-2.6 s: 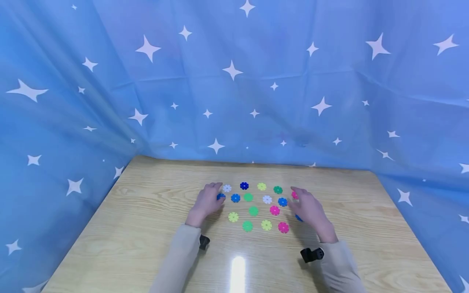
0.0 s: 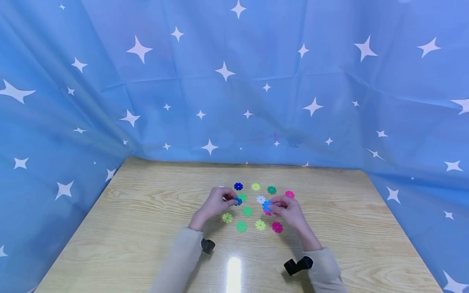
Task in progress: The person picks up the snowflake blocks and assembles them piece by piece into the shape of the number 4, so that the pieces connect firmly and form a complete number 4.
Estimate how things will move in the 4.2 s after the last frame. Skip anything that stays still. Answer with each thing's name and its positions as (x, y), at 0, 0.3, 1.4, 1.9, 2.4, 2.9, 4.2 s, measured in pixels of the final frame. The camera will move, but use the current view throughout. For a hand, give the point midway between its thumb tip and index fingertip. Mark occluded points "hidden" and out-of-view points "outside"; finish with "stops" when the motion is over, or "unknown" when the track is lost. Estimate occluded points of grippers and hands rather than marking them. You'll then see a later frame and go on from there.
blue snowflake block: (267, 206) (261, 206) (252, 201) (248, 203) (246, 198) stops
blue snowflake block: hidden hidden hidden hidden hidden (276, 200) (259, 198)
right hand: (276, 204) (269, 204) (261, 200) (257, 201) (278, 197) (281, 201) (269, 198)

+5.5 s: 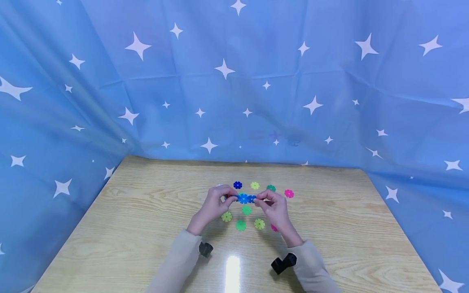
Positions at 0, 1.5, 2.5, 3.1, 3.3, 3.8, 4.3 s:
blue snowflake block: (237, 198) (215, 187) (214, 186) (214, 187) (215, 187) (220, 188) (219, 190)
blue snowflake block: (243, 199) (225, 188) (223, 187) (224, 187) (225, 187) (229, 188) (229, 190)
blue snowflake block: (252, 199) (234, 187) (231, 186) (232, 186) (233, 186) (239, 188) (238, 190)
pink snowflake block: (289, 194) (289, 194) (288, 194) (277, 195) (269, 195) (250, 189) (246, 192)
left hand: (244, 198) (238, 192) (235, 191) (236, 191) (236, 191) (241, 192) (242, 194)
right hand: (261, 200) (281, 186) (296, 195) (284, 193) (276, 193) (260, 187) (255, 189)

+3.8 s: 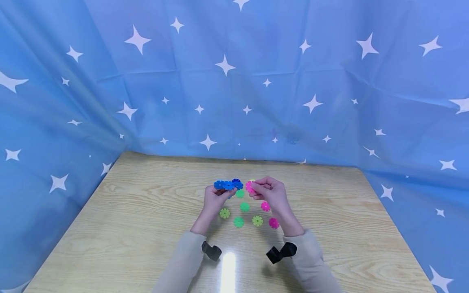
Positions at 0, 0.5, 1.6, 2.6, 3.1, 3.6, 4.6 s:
pink snowflake block: (251, 186) (247, 189) (242, 191) (240, 185) (240, 185) (240, 186) (244, 188)
pink snowflake block: (274, 223) (274, 223) (274, 223) (274, 223) (274, 221) (268, 209) (255, 189)
right hand: (259, 184) (254, 187) (250, 188) (279, 222) (281, 224) (277, 210) (264, 190)

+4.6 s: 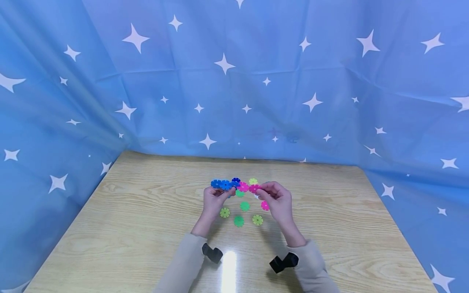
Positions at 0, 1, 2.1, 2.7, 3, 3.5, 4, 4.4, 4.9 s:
blue snowflake block: (216, 184) (215, 183) (205, 183) (201, 182) (201, 182) (202, 182) (202, 182) stops
blue snowflake block: (226, 185) (224, 183) (214, 184) stops
blue snowflake block: (234, 185) (233, 183) (223, 183) stops
pink snowflake block: (243, 187) (242, 185) (232, 185) (228, 183) (228, 184) stops
pink snowflake block: (254, 189) (251, 186) (242, 185) stops
pink snowflake block: (265, 205) (265, 205) hidden (265, 204) (267, 205) (262, 198) (252, 189) (248, 187) (247, 187)
right hand: (264, 189) (261, 187) (257, 188) (271, 205) (273, 206) (270, 196) (261, 187) (258, 185) (257, 185)

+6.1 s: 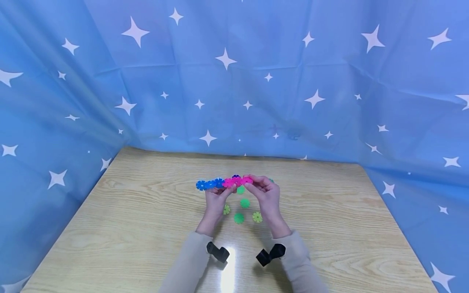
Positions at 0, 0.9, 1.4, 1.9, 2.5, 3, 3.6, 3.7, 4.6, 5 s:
blue snowflake block: (202, 186) (200, 181) (193, 177) (191, 177) (192, 177) (193, 178) (195, 176) (196, 176) (191, 173) (191, 172)
blue snowflake block: (210, 185) (209, 181) (202, 177) (200, 176) (201, 177) (203, 178) (205, 177) (205, 177) (200, 175) (201, 175)
blue snowflake block: (218, 183) (218, 180) (211, 176) (209, 176) (210, 176) (212, 177) (213, 177) (214, 177) (209, 176) (209, 177)
pink snowflake block: (228, 183) (228, 180) (221, 176) (219, 176) (220, 177) (221, 178) (223, 178) (223, 178) (219, 180) (218, 179)
pink snowflake block: (237, 181) (236, 179) (229, 176) (227, 176) (229, 176) (230, 178) (232, 179) (232, 179) (227, 180) (227, 181)
pink snowflake block: (247, 180) (245, 179) (238, 177) (236, 177) (237, 177) (239, 179) (241, 182) (241, 182) (235, 184) (234, 184)
yellow snowflake block: (257, 216) (257, 216) (257, 216) (258, 216) (257, 216) (253, 193) (250, 182) (249, 183) (245, 186) (244, 186)
right hand: (252, 181) (251, 180) (260, 204) (264, 217) (267, 216) (262, 194) (261, 185) (261, 184) (253, 188) (252, 188)

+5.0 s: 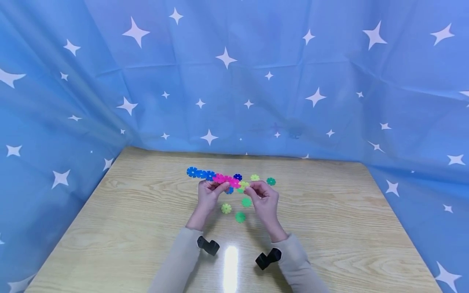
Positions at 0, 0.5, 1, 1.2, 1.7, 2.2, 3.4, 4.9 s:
blue snowflake block: (192, 172) (201, 159) (217, 143) (223, 139) (247, 128) (255, 138) (260, 146) (265, 149)
blue snowflake block: (202, 174) (209, 164) (221, 152) (226, 148) (246, 138) (251, 146) (253, 151) (257, 153)
blue snowflake block: (210, 176) (217, 167) (225, 159) (229, 156) (245, 147) (247, 154) (246, 155) (250, 158)
pink snowflake block: (219, 178) (225, 173) (229, 167) (232, 164) (244, 157) (242, 162) (239, 161) (243, 164)
pink snowflake block: (228, 180) (232, 177) (233, 174) (234, 171) (242, 164) (238, 169) (232, 166) (236, 168)
pink snowflake block: (235, 183) (238, 183) (236, 183) (236, 180) (241, 173) (234, 176) (226, 171) (229, 173)
yellow snowflake block: (244, 185) (243, 187) (238, 189) (237, 187) (239, 180) (231, 183) (219, 174) (223, 177)
light green snowflake block: (247, 203) (247, 203) (247, 203) (247, 203) (247, 203) (247, 203) (247, 202) (233, 179)
left hand: (235, 182) (237, 180) (237, 175) (238, 172) (241, 179) (235, 182) (225, 176) (228, 178)
right hand: (252, 187) (252, 189) (246, 192) (244, 191) (245, 186) (246, 185) (252, 202) (242, 177)

